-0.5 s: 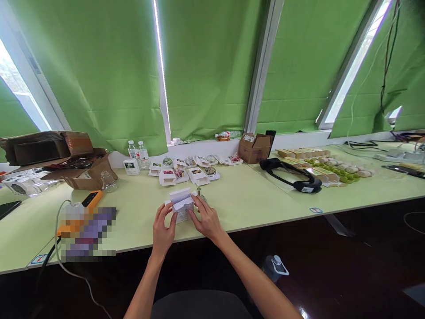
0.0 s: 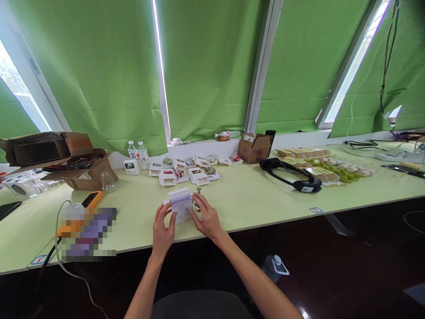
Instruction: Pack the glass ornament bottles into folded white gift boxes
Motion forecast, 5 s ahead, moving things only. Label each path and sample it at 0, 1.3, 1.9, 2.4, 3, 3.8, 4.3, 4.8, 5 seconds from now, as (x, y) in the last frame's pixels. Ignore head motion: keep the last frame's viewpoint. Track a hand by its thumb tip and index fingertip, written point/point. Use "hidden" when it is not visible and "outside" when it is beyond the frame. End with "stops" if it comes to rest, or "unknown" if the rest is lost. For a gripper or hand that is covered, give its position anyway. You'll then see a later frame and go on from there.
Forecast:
left hand: (175, 215)/(172, 204) (175, 215)/(176, 206) (173, 208)/(172, 197) (176, 209)/(169, 195) (180, 217)/(179, 208) (174, 214)/(173, 205) (176, 214)/(175, 206) stops
right hand: (192, 212)/(193, 196) (193, 212)/(192, 197) (193, 212)/(191, 197) (193, 212)/(191, 197) (194, 211)/(192, 196) (201, 201)/(203, 193) (200, 201)/(200, 195) stops

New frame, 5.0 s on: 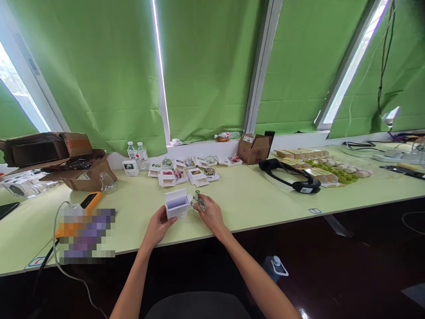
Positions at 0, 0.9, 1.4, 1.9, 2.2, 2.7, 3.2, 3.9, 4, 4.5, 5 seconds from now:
white folding gift box: (177, 206) (177, 206) (178, 209) (178, 215) stops
glass ornament bottle with silver cap: (198, 202) (203, 194) (197, 199) (186, 209) (180, 216) (178, 218) (179, 220) stops
right hand: (198, 204)/(198, 196) (204, 199)/(208, 192) (199, 205)/(200, 196) (192, 216)/(188, 204) (186, 221)/(179, 211) (186, 223)/(180, 214) (187, 223)/(181, 216) (182, 230)/(178, 218) (180, 232)/(179, 218) (188, 227)/(180, 222) (188, 225)/(179, 223)

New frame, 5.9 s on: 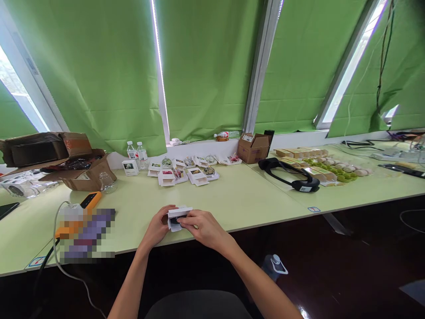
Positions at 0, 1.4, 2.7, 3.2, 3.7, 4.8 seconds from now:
white folding gift box: (177, 219) (177, 220) (177, 209) stops
glass ornament bottle with silver cap: (176, 222) (177, 220) (177, 209) hidden hidden hidden
left hand: (175, 224)/(179, 210) (176, 224)/(179, 210) (178, 219)/(180, 210) (175, 214)/(178, 208) (173, 212)/(175, 205) (167, 215)/(160, 204)
right hand: (183, 226)/(177, 223) (183, 226)/(174, 226) (195, 211)/(195, 216) (186, 216)/(186, 208) (184, 216)/(184, 209) (182, 218)/(181, 211)

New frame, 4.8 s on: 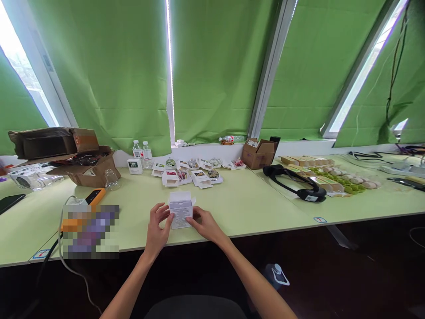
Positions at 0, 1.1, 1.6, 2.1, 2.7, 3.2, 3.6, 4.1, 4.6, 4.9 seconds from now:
left hand: (172, 216)/(165, 204) (174, 220)/(175, 209) (177, 222)/(176, 209) (177, 222)/(176, 210) (177, 222)/(175, 209) (177, 222)/(175, 209) (177, 222)/(175, 209) (177, 222)/(175, 208) (178, 222)/(167, 204) (178, 222)/(169, 204)
right hand: (187, 220)/(186, 213) (188, 221)/(186, 213) (188, 222)/(198, 196) (189, 221)/(188, 204) (189, 221)/(188, 205) (189, 221)/(188, 205) (189, 221)/(188, 205) (188, 223)/(192, 200) (189, 222)/(200, 198) (188, 222)/(199, 198)

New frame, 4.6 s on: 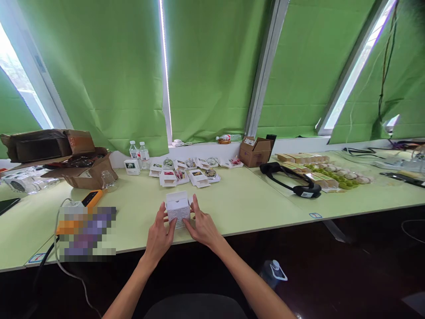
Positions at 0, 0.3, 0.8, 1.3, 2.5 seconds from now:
right hand: (186, 221)/(196, 197) (185, 221)/(195, 197) (185, 222)/(195, 197) (185, 222)/(195, 197) (187, 222)/(187, 201)

